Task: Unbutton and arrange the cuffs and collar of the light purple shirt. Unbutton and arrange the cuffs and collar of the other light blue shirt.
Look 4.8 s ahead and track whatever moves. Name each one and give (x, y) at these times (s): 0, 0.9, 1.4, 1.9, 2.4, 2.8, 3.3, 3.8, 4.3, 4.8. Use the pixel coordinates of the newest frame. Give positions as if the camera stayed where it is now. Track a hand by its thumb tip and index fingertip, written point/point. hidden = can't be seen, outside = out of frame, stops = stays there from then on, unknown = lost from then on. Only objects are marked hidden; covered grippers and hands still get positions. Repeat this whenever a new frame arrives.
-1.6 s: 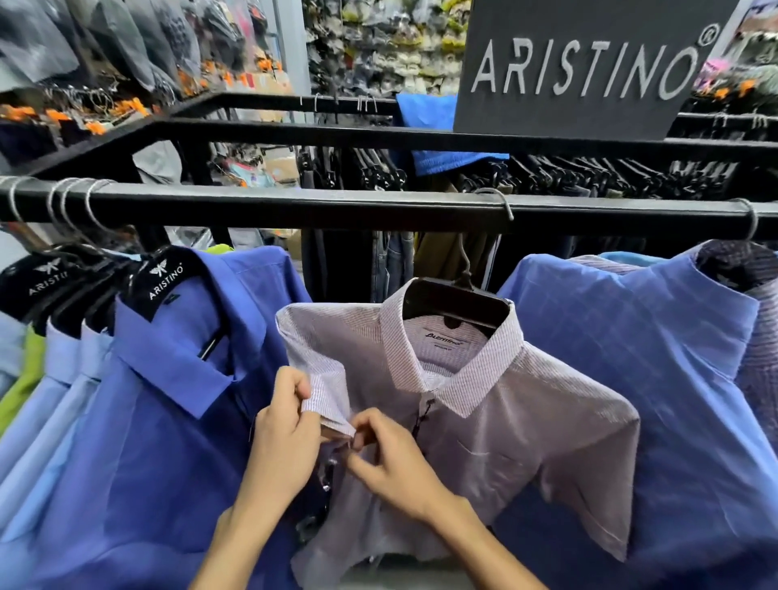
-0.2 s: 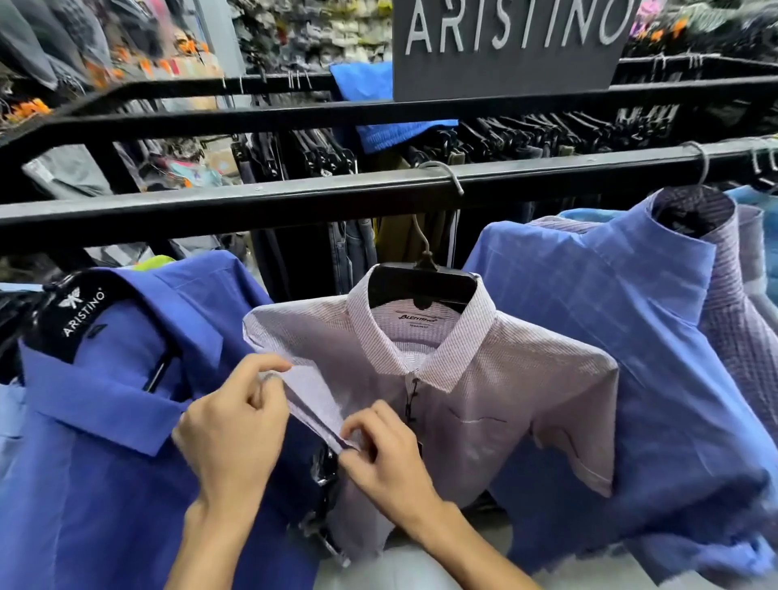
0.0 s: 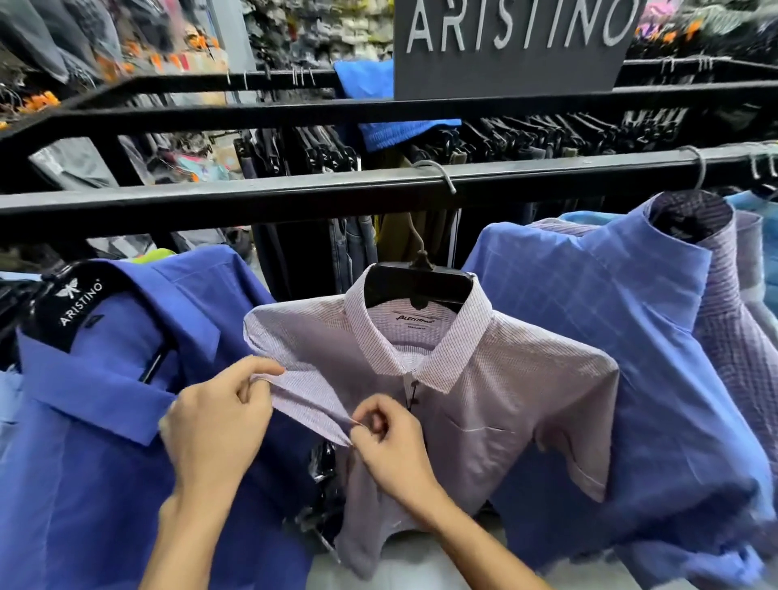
light purple shirt: (432, 408) (420, 393) (415, 404) (350, 477) (314, 519) (269, 505) (202, 495) (172, 477) (256, 423) (256, 423)
light blue shirt: (638, 389) (638, 389) (638, 389) (638, 389) (638, 389) (638, 389) (638, 389) (638, 389) (638, 389) (686, 392)
left hand: (255, 383)/(281, 365) (379, 284)/(393, 257) (346, 250)/(359, 259) (347, 271)/(324, 284) (199, 139)/(149, 183) (196, 144)/(178, 125) (194, 279)/(190, 275) (166, 305)/(155, 258) (497, 306)/(507, 288) (668, 289)/(678, 246)
right hand: (356, 430)/(352, 421) (429, 328)/(432, 305) (392, 275)/(383, 266) (337, 339)/(327, 358) (235, 324)/(248, 341) (221, 295)/(246, 324) (149, 318)/(117, 319) (159, 336)/(127, 345) (533, 309)/(522, 284) (649, 326)/(660, 255)

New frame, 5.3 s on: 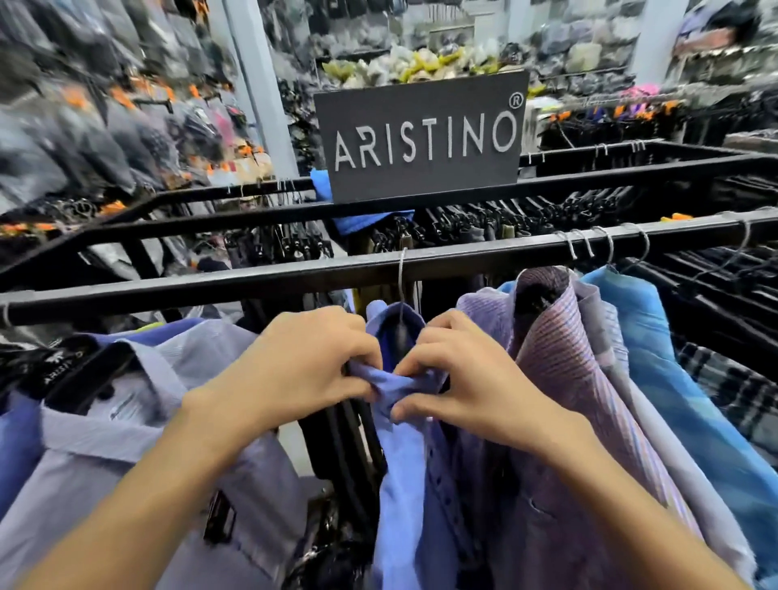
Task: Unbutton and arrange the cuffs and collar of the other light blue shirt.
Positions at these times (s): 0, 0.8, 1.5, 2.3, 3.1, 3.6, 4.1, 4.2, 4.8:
light blue shirt: (407, 474) (383, 475) (379, 464) (381, 459) (382, 455) (358, 478) (375, 483) (375, 483) (368, 520)
left hand: (376, 390)/(375, 369) (321, 385)/(323, 376) (346, 384)/(355, 387) (347, 315)/(354, 302) (357, 372)/(377, 372) (367, 372)/(356, 371) (381, 496)/(355, 469) (376, 537)/(357, 498) outside
right hand: (390, 414)/(394, 382) (410, 438)/(399, 428) (386, 397)/(401, 407) (392, 302)/(387, 320) (396, 349)/(395, 328) (407, 349)/(399, 327) (400, 488)/(403, 468) (388, 542)/(389, 523) outside

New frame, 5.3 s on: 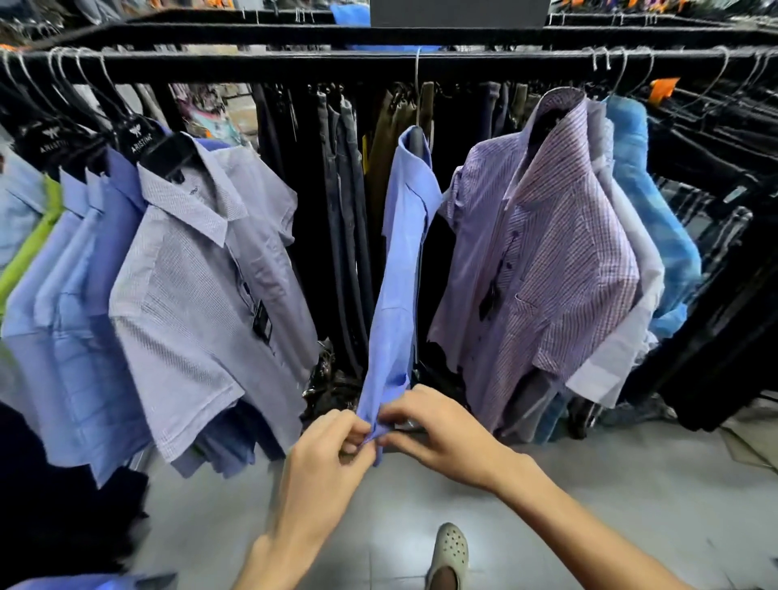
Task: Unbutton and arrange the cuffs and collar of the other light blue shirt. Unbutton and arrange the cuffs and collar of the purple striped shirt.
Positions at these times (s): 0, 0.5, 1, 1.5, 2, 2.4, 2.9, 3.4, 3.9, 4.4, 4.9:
light blue shirt: (395, 298) (396, 306) (395, 306) (397, 308) (405, 293) (401, 282) (363, 261) (281, 280) (214, 307) (283, 202) (283, 202)
left hand: (375, 448)/(367, 446) (364, 444)/(364, 438) (308, 385)/(310, 391) (321, 411)/(319, 411) (357, 349)/(373, 344) (410, 214)/(398, 203) (353, 200)/(337, 202) (242, 189)/(230, 155) (179, 214)/(174, 174) (351, 217)/(355, 185) (511, 273)/(525, 254)
right hand: (377, 434)/(380, 422) (389, 433)/(391, 428) (434, 391)/(435, 387) (430, 433)/(418, 423) (424, 353)/(420, 343) (414, 195)/(408, 182) (373, 154)/(379, 151) (256, 147)/(267, 173) (163, 146)/(174, 172) (348, 174)/(346, 173) (595, 224)/(606, 211)

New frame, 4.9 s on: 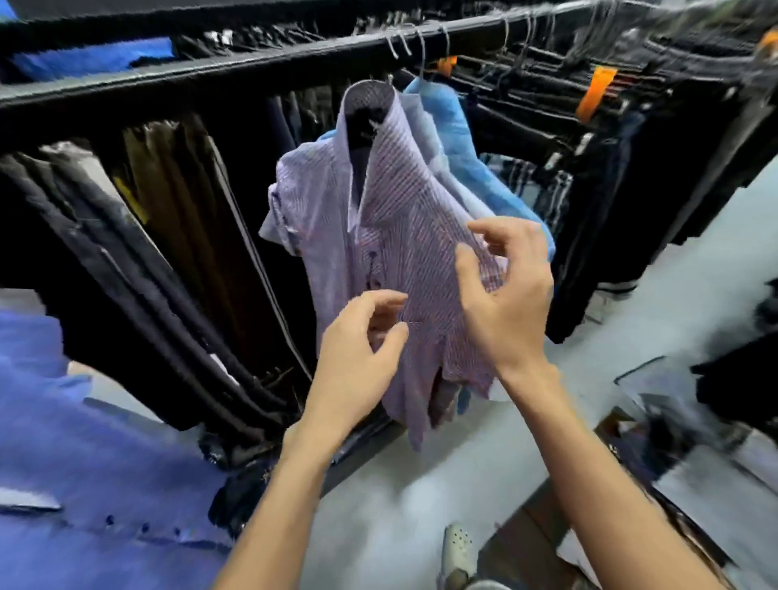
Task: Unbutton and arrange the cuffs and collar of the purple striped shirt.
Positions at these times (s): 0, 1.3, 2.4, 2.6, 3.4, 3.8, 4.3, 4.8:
purple striped shirt: (395, 262) (359, 260) (334, 271) (338, 266) (327, 294) (336, 281) (345, 280) (329, 280)
left hand: (399, 327)/(405, 299) (286, 145)/(288, 173) (276, 116)/(283, 119) (279, 127)/(300, 141) (243, 184)/(241, 163) (276, 156)/(288, 168) (287, 166)/(287, 169) (279, 170)/(279, 164)
right hand: (468, 248)/(474, 231) (438, 222)/(422, 205) (326, 128)/(359, 153) (368, 131)/(380, 152) (382, 174)/(375, 172) (379, 203)/(359, 155) (393, 217)/(380, 160) (400, 220)/(384, 176)

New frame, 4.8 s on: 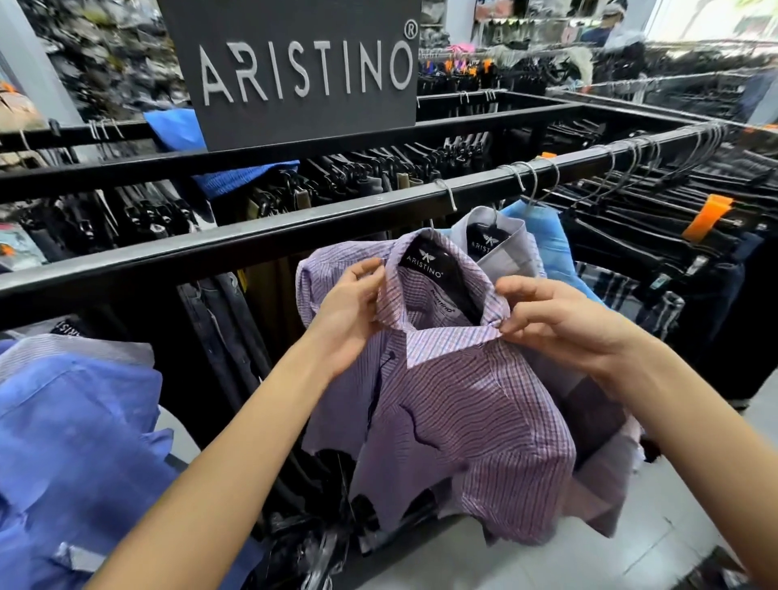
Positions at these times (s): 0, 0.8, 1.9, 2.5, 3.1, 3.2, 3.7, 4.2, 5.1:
purple striped shirt: (432, 395) (451, 400) (447, 416) (445, 390) (457, 422) (478, 406) (458, 397) (457, 386) (448, 402)
left hand: (386, 273)/(385, 267) (462, 332)/(448, 335) (413, 267)/(395, 261) (381, 258)/(408, 245) (304, 323)/(319, 310) (307, 332)/(313, 314) (309, 329)/(307, 299) (313, 336)/(311, 307) (315, 401)/(319, 387)
right hand: (502, 335)/(492, 296) (486, 319)/(482, 280) (472, 319)/(460, 297) (464, 304)/(490, 288) (381, 361)/(377, 359) (351, 370)/(350, 366) (315, 365)/(312, 337) (329, 356)/(322, 332) (334, 387)/(335, 394)

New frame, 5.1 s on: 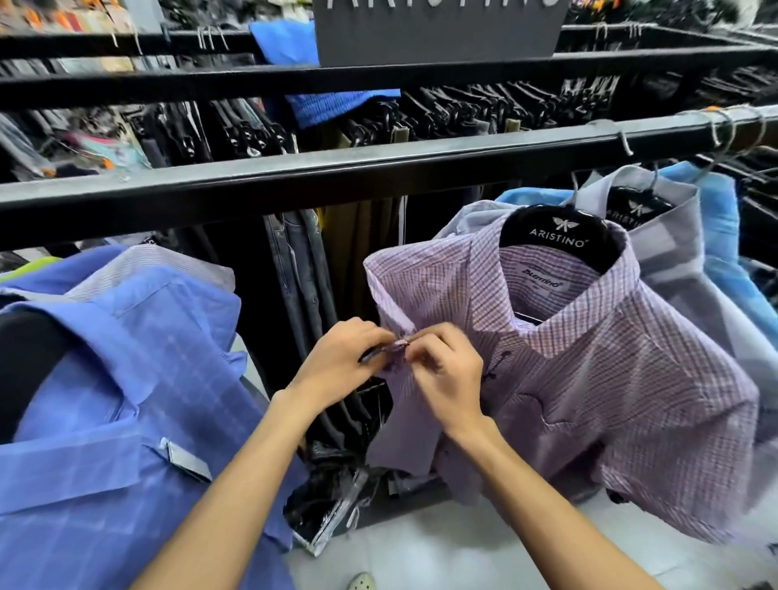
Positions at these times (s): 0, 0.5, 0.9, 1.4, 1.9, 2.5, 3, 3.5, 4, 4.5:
purple striped shirt: (535, 383) (535, 379) (536, 387) (534, 385) (527, 385) (536, 377) (534, 371) (528, 374) (540, 366) (544, 376)
left hand: (389, 354)/(394, 341) (381, 362)/(380, 358) (378, 377)/(368, 375) (338, 349)/(348, 338) (337, 327)/(347, 308) (335, 355)/(340, 338) (381, 357)/(389, 336) (368, 358)/(380, 331) (492, 223)/(508, 202) (483, 233)/(496, 227)
right hand: (413, 344)/(413, 352) (416, 353)/(412, 344) (404, 349)/(397, 343) (370, 398)/(377, 392) (370, 407)/(385, 403) (438, 390)/(431, 381) (417, 391)/(417, 382) (420, 383)/(415, 363) (611, 316)/(657, 279) (656, 329)/(658, 313)

